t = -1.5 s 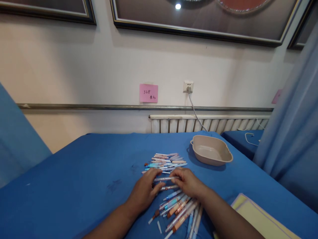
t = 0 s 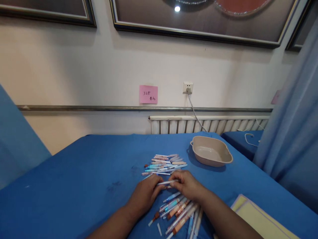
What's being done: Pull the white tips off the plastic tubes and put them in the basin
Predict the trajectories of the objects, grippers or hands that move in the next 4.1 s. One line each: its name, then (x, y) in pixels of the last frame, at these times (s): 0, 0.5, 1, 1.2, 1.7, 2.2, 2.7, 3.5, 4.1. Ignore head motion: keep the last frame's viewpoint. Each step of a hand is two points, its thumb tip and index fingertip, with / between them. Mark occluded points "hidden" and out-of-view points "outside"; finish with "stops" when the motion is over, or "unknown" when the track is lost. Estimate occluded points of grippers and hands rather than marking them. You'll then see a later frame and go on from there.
white and blue pen tube: (168, 183) (172, 175) (168, 179) (176, 175) (177, 175) hidden hidden hidden hidden
left hand: (164, 185)/(163, 187) (155, 175)/(154, 180) (162, 181)/(164, 179) (159, 178)/(160, 180) (157, 178)/(159, 175) (162, 190)/(166, 186) (162, 183)/(163, 185) (164, 185)/(164, 187) (164, 186)/(167, 182)
right hand: (172, 185)/(170, 185) (178, 178)/(175, 178) (172, 182)/(169, 181) (175, 179)/(172, 177) (179, 179)/(174, 172) (177, 188)/(173, 182) (174, 187)/(171, 185) (174, 185)/(172, 183) (171, 187)/(171, 185)

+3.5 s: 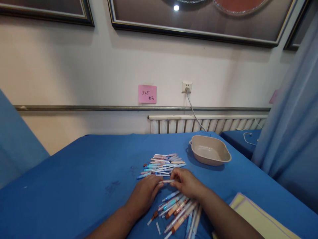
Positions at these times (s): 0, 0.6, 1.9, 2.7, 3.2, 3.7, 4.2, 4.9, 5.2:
white and orange patterned pen tube: (167, 181) (170, 183) (169, 179) (175, 174) hidden hidden hidden hidden hidden
light blue pen tube: (171, 196) (171, 196) (171, 196) (171, 196) (171, 196) (171, 196) (167, 184) (170, 184) (167, 184)
left hand: (163, 185)/(164, 186) (163, 186)/(166, 181) (160, 181)/(159, 187) (159, 183)/(157, 186) (159, 184)/(160, 180) (171, 198)/(172, 196) (164, 186)/(166, 181) (165, 185)/(165, 184) (165, 186)/(164, 187)
right hand: (173, 185)/(172, 182) (170, 186)/(170, 185) (173, 181)/(172, 180) (178, 180)/(177, 178) (180, 183)/(179, 179) (176, 177)/(177, 178) (172, 182)/(173, 185) (172, 184)/(172, 183) (171, 184)/(172, 184)

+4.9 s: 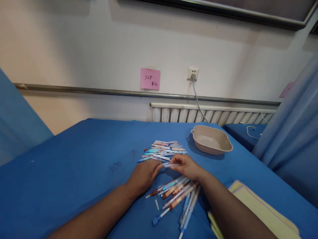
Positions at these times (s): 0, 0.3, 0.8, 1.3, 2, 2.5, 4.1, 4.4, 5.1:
light blue pen tube: (169, 165) (166, 165) (167, 165) (171, 165) (170, 166) (170, 165) (180, 164) (179, 163) hidden
turquoise patterned pen tube: (171, 184) (171, 184) (171, 184) (171, 184) (171, 184) (171, 184) (171, 184) (171, 184) (173, 177)
left hand: (163, 168)/(163, 167) (163, 168)/(162, 170) (163, 168)/(162, 171) (163, 168)/(159, 173) (165, 173)/(159, 175) (164, 169)/(161, 170) (158, 171)/(157, 174) (159, 169)/(160, 165) (168, 180)/(168, 184)
right hand: (170, 168)/(170, 167) (169, 168)/(170, 168) (168, 168)/(169, 168) (169, 169)/(169, 167) (169, 170)/(169, 168) (168, 167)/(169, 167) (179, 167)/(179, 166) (181, 166)/(178, 161) (173, 170)/(175, 170)

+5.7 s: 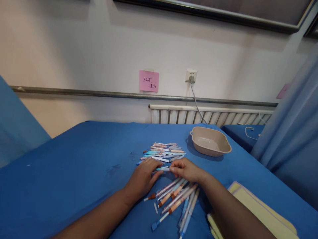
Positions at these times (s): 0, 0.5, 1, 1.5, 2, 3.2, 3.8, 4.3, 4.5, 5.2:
turquoise patterned pen tube: (163, 169) (165, 170) (170, 166) (185, 156) hidden hidden hidden hidden hidden hidden
pale pink pen tube: (169, 187) (169, 187) (169, 187) (169, 187) (169, 187) (166, 170) (169, 171) stops
left hand: (163, 172)/(163, 168) (162, 174)/(162, 172) (159, 171)/(160, 173) (156, 167)/(154, 172) (162, 176)/(162, 173) (164, 174)/(164, 173) (165, 175)/(163, 176) (163, 173)/(162, 176) (162, 170)/(162, 173) (165, 177)/(163, 173)
right hand: (169, 171)/(173, 175) (170, 171)/(170, 174) (175, 168)/(175, 169) (186, 158)/(186, 158) (178, 174)/(176, 167) (169, 172)/(171, 179) (170, 174)/(170, 176) stops

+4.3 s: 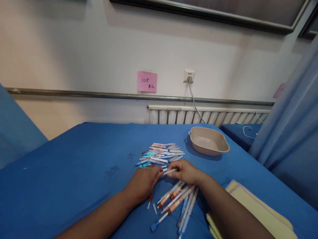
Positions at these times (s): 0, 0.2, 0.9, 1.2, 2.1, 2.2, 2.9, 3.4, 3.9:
pale pink pen tube: (169, 172) (167, 173) (168, 171) (169, 170) (168, 168) (173, 166) (178, 165) hidden hidden
left hand: (162, 174)/(162, 176) (161, 171)/(161, 173) (164, 177)/(162, 173) (163, 174)/(159, 179) (161, 173)/(157, 178) (160, 171)/(156, 176) (158, 176)/(154, 179) (159, 174)/(160, 172) (155, 197)/(160, 176)
right hand: (169, 176)/(169, 177) (169, 177)/(168, 176) (167, 175)/(168, 175) (168, 175)/(168, 174) (171, 171)/(171, 170) (174, 169)/(174, 169) (178, 169)/(177, 167) (176, 187)/(173, 178) (175, 195)/(173, 187)

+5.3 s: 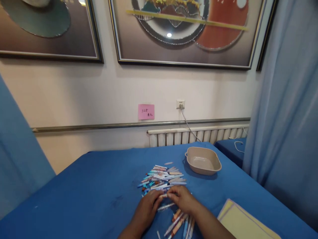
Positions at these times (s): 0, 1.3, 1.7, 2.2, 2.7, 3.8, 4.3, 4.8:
white pen tube with peach print: (166, 195) (167, 197) (166, 197) (168, 197) (175, 189) hidden hidden hidden
left hand: (163, 198)/(166, 197) (165, 202)/(166, 199) (164, 201)/(165, 198) (165, 202)/(166, 197) (158, 197)/(160, 197) (161, 199)/(166, 192) (161, 198)/(164, 200) (162, 204)/(164, 187)
right hand: (168, 196)/(166, 199) (170, 200)/(168, 198) (169, 200)/(168, 199) (170, 200)/(168, 198) (177, 192)/(175, 190) (173, 193)/(169, 193) (174, 194)/(171, 194) (164, 203)/(161, 197)

